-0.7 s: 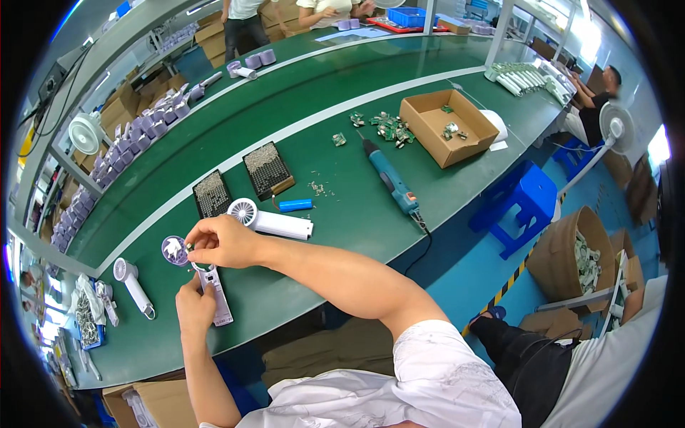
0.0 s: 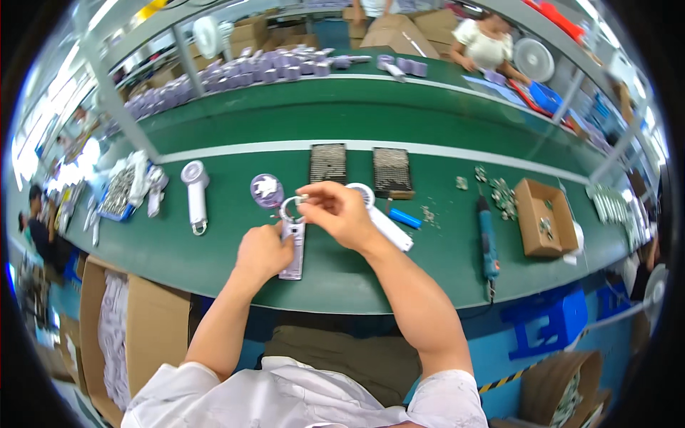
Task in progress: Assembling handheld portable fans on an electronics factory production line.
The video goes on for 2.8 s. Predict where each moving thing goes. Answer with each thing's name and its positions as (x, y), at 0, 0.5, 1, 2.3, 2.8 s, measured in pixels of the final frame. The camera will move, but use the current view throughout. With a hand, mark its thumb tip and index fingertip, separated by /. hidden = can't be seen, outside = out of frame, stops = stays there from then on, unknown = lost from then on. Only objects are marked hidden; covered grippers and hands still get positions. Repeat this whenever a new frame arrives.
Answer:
small green circuit board: (303, 199) (313, 200) (339, 185) (301, 207) (299, 201)
left hand: (290, 238)/(284, 233) (299, 237)/(286, 238) (298, 173)/(310, 170) (285, 206)/(305, 186) (294, 210)/(299, 193)
right hand: (302, 210)/(298, 192) (315, 209)/(309, 192) (333, 198)/(341, 172) (309, 211)/(307, 202) (314, 204)/(311, 195)

